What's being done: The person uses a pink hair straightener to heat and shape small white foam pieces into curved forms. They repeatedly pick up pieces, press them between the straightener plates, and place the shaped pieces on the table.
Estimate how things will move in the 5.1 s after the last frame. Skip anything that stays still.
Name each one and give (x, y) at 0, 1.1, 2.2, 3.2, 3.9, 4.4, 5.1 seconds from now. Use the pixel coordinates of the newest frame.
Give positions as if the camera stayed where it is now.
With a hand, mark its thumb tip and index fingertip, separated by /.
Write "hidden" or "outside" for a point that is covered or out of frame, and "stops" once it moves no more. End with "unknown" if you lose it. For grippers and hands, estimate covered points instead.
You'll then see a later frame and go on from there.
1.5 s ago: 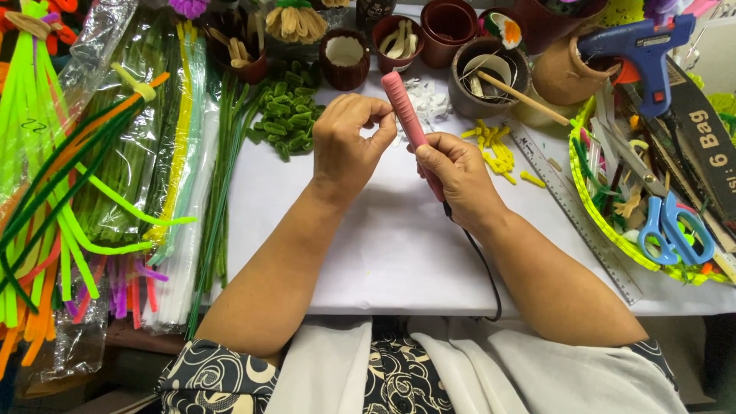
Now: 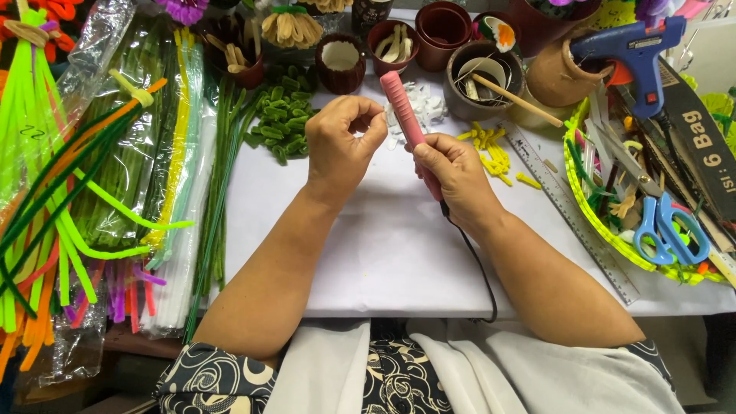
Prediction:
pink hair straightener: (414, 133) (447, 109) (413, 128) (420, 123) (420, 124) (430, 114) (434, 110)
small white foam piece: hidden (336, 199) (356, 192) (380, 146) (394, 137) (404, 131) (409, 127)
left hand: (382, 113)/(379, 119) (329, 204)/(338, 189) (354, 190)/(358, 185) (384, 148)/(382, 117) (396, 143)/(385, 108) (407, 140)/(398, 126) (400, 129)/(398, 129)
right hand: (416, 146)/(411, 151) (448, 120)/(439, 127) (418, 136)/(402, 144) (425, 139)/(406, 137) (425, 137)/(401, 128) (437, 129)/(415, 125) (440, 127)/(418, 122)

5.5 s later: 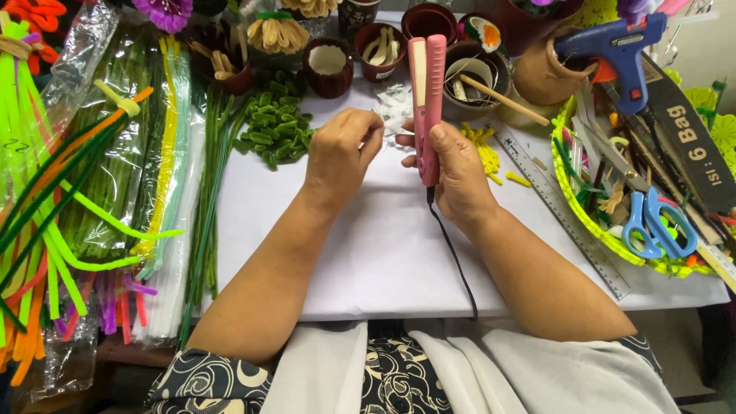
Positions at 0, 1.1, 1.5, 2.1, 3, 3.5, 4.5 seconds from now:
pink hair straightener: (429, 109) (400, 137) (399, 138) (402, 138) (400, 141) (407, 133) (407, 133)
left hand: (382, 124)/(380, 128) (374, 113)/(371, 119) (374, 114)/(371, 119) (374, 115)/(371, 121) (369, 116)/(368, 125) (360, 110)/(360, 121) (366, 113)/(365, 122)
right hand: (431, 125)/(410, 120) (402, 151)/(396, 153) (401, 152)/(395, 154) (404, 149)/(400, 153) (400, 152)/(397, 157) (411, 144)/(404, 148) (411, 145)/(404, 150)

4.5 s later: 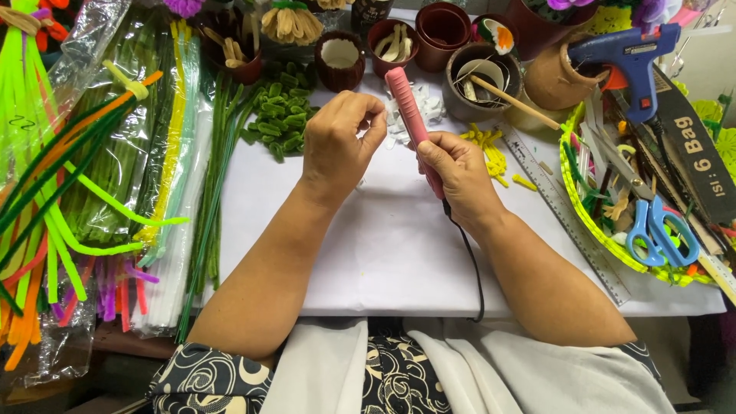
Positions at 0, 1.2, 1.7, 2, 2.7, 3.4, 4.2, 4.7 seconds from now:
pink hair straightener: (417, 131) (440, 112) (411, 136) (414, 135) (438, 116) stops
small white foam piece: hidden hidden hidden hidden hidden (359, 183) (370, 158) (387, 143)
left hand: (380, 108)/(378, 117) (373, 126)/(369, 131) (375, 112)/(374, 119) (378, 114)/(375, 120) (390, 119)/(398, 102) (353, 193)/(360, 185) (366, 159)/(368, 158) (382, 154)/(379, 155)
right hand: (422, 143)/(414, 148) (442, 123)/(433, 131) (414, 146)/(410, 153) (416, 146)/(413, 149) (438, 128)/(431, 132) stops

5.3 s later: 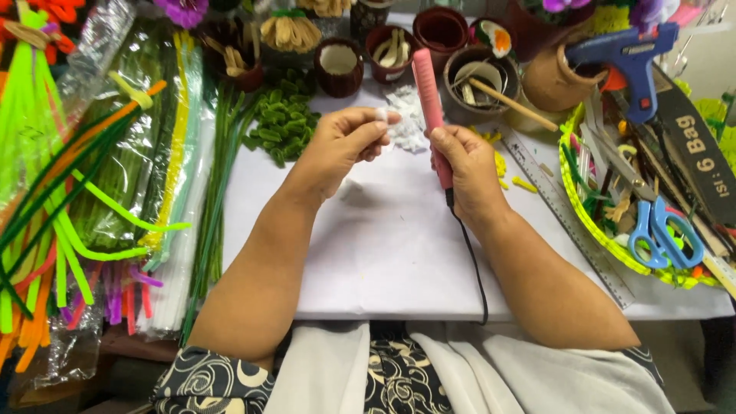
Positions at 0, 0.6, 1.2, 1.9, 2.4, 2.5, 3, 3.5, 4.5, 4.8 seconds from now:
pink hair straightener: (434, 117) (413, 135) (408, 138) (414, 138) (411, 141) (410, 141) (408, 143) (410, 140) (406, 140) (415, 134)
small white foam piece: (382, 115) (371, 104) (380, 114) (384, 114) (382, 114) (383, 115) (381, 116) (380, 104) (370, 109) (375, 103)
left hand: (385, 125)/(394, 118) (371, 112)/(366, 104) (378, 115)/(356, 82) (377, 111)/(377, 108) (377, 114)/(379, 116) (378, 114)/(380, 115) (376, 119)/(378, 117) (371, 110)/(373, 111) stops
right hand: (435, 129)/(428, 134) (414, 151)/(412, 147) (405, 157)/(407, 150) (413, 150)/(412, 151) (411, 153)/(410, 152) (410, 153)/(410, 153) (409, 155)/(408, 155) (412, 152)/(409, 154) (402, 160)/(410, 152) (413, 149)/(416, 150)

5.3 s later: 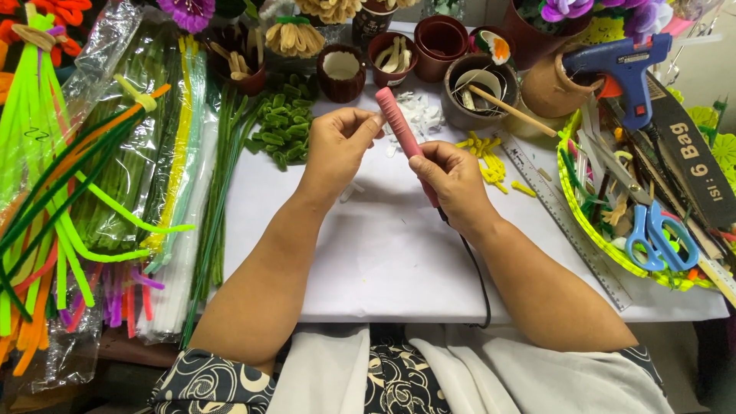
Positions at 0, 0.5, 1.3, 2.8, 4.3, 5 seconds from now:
pink hair straightener: (409, 146) (413, 142) (413, 142) (410, 146) (420, 136) (460, 111)
left hand: (382, 118)/(386, 118) (376, 117)/(365, 99) (370, 118)/(356, 93) (371, 122)/(363, 92) (365, 115)/(351, 91) (393, 112)/(396, 82)
right hand: (409, 159)/(410, 156) (416, 155)/(413, 156) (415, 155)/(410, 156) (413, 159)/(410, 159) (424, 151)/(422, 154) (461, 125)/(451, 132)

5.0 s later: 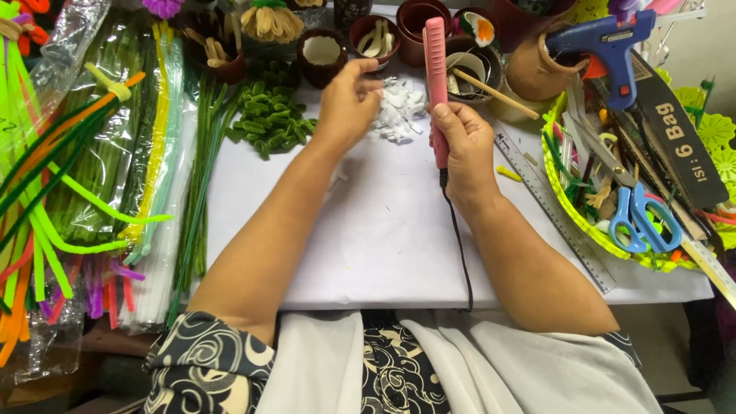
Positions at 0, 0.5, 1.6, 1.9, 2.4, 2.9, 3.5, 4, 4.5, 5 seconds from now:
pink hair straightener: (438, 92) (433, 103) (403, 119) (385, 132) stops
small white foam piece: hidden (345, 178) (340, 96) (352, 90) (359, 95) stops
left hand: (373, 96)/(376, 65) (339, 182)/(342, 175) (335, 92)/(334, 88) (346, 95)/(337, 92) (350, 94)/(350, 94) (356, 102)/(356, 102) stops
right hand: (439, 107)/(431, 115) (433, 109)/(427, 117) (403, 131)/(403, 140) (388, 147)/(387, 151) (394, 142)/(393, 148) stops

